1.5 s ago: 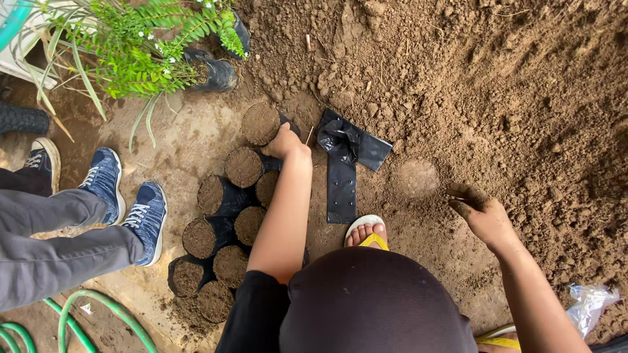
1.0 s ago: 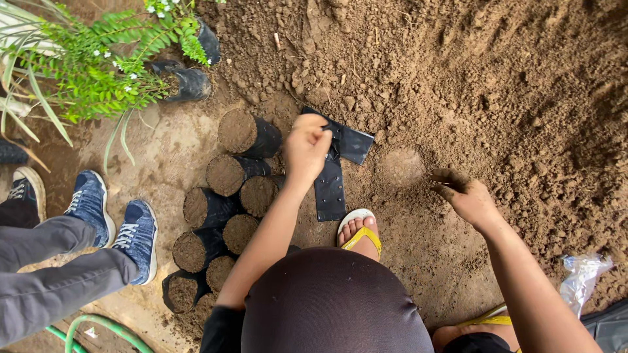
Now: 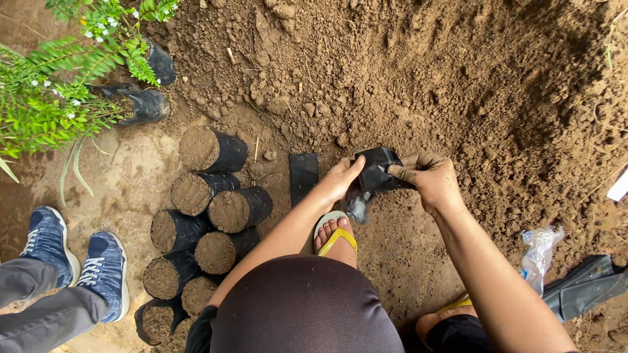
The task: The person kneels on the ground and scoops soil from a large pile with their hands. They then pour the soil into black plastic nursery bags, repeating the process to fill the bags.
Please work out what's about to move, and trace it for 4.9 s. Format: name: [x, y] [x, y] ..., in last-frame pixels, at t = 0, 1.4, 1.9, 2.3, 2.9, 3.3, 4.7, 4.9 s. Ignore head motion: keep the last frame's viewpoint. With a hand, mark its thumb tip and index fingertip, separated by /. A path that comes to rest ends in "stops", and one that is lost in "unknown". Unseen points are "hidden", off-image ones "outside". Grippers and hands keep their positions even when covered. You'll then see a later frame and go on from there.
black plastic nursery bag: [378, 168] [456, 152] [428, 181] [420, 160] [364, 134] [333, 101] [343, 88] [336, 92]
crumpled black plastic nursery bag: [357, 203] [364, 157] [375, 173] [375, 173] [375, 173] [346, 157] [323, 161] [323, 161]
left hand: [364, 158]/[356, 161] [372, 157]/[362, 143] [413, 164]/[409, 166] [387, 156]/[410, 154] [339, 125]/[335, 114] [306, 109]/[314, 100] [320, 102]/[321, 99] [313, 107]/[312, 99]
right hand: [389, 167]/[400, 164] [444, 144]/[455, 146] [435, 146]/[433, 164] [448, 163]/[452, 180] [400, 145]/[405, 160] [366, 171]/[362, 156] [394, 130]/[400, 141] [402, 133]/[404, 108]

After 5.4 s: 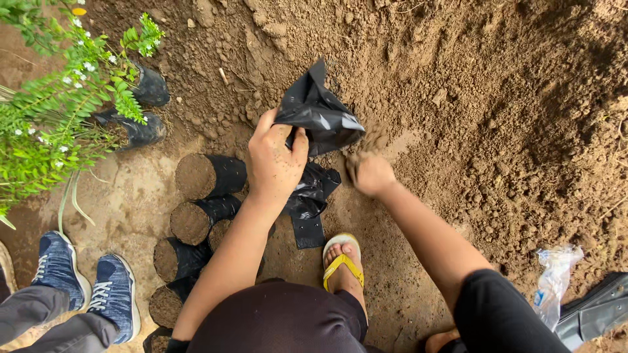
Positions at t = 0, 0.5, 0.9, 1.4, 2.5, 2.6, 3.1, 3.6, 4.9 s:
black plastic nursery bag: [318, 116] [310, 120] [336, 136] [339, 134] [355, 136] [355, 137] [356, 143] [366, 148] [375, 163]
left hand: [297, 129]/[297, 119] [290, 136]/[291, 131] [312, 144]/[318, 138] [322, 146]/[318, 139] [338, 142]/[329, 148] [338, 143]/[333, 138] [340, 149]/[333, 144] [349, 155]/[343, 148] [354, 170]/[350, 161]
right hand: [350, 164]/[355, 166] [377, 115]/[385, 128] [425, 85]/[452, 82] [423, 81]/[419, 63] [439, 76]/[440, 3] [431, 81]/[439, 36] [445, 110]/[467, 129] [526, 109]/[585, 65] [496, 93]/[505, 110]

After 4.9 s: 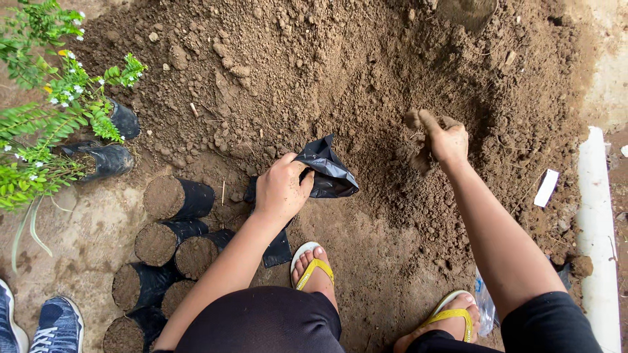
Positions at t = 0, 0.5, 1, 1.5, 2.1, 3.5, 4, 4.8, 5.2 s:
black plastic nursery bag: [327, 171] [323, 155] [332, 173] [356, 197] [342, 190] [333, 193] [332, 183] stops
left hand: [310, 177]/[306, 171] [302, 158]/[304, 149] [323, 155]/[318, 161] [348, 174]/[339, 186] [330, 171]/[323, 181] [319, 181]/[316, 185] [317, 168]/[313, 176] stops
right hand: [411, 116]/[422, 130] [426, 141]/[431, 130] [444, 139]/[455, 156] [442, 128]/[448, 130] [437, 119]/[443, 138] [446, 142]/[452, 141] [430, 128]/[417, 125] [416, 130]/[436, 141] [428, 137]/[435, 146]

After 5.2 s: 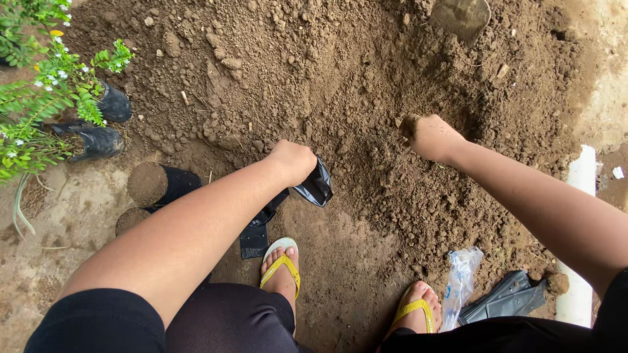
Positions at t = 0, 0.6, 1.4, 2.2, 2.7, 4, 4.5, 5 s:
right hand: [409, 141]/[416, 151] [410, 134]/[415, 146] [381, 187]/[382, 150] [394, 122]/[390, 115] [413, 86]/[398, 116] [356, 158]/[357, 153] [368, 108]/[384, 130] [383, 115]/[383, 106]

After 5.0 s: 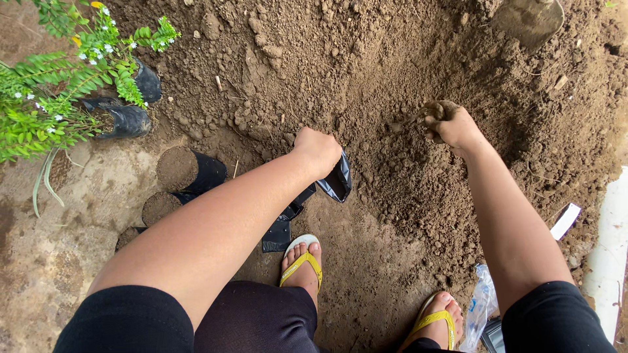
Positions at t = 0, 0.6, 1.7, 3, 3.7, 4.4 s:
right hand: [425, 119]/[425, 109] [431, 107]/[430, 115] [408, 117]/[417, 128] [367, 145]/[372, 132] [386, 151]/[391, 157] [429, 144]/[421, 136]

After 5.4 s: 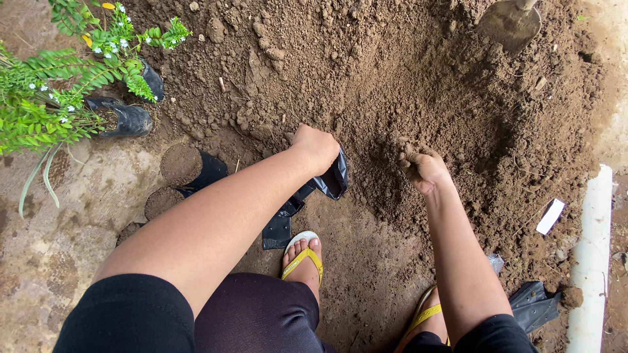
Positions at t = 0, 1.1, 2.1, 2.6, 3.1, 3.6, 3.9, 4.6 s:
right hand: [412, 160]/[419, 151] [418, 150]/[421, 147] [444, 136]/[421, 149] [434, 158]/[436, 148] [415, 139]/[417, 136] [383, 168]/[378, 159] [397, 165]/[398, 152] [435, 121]/[415, 143]

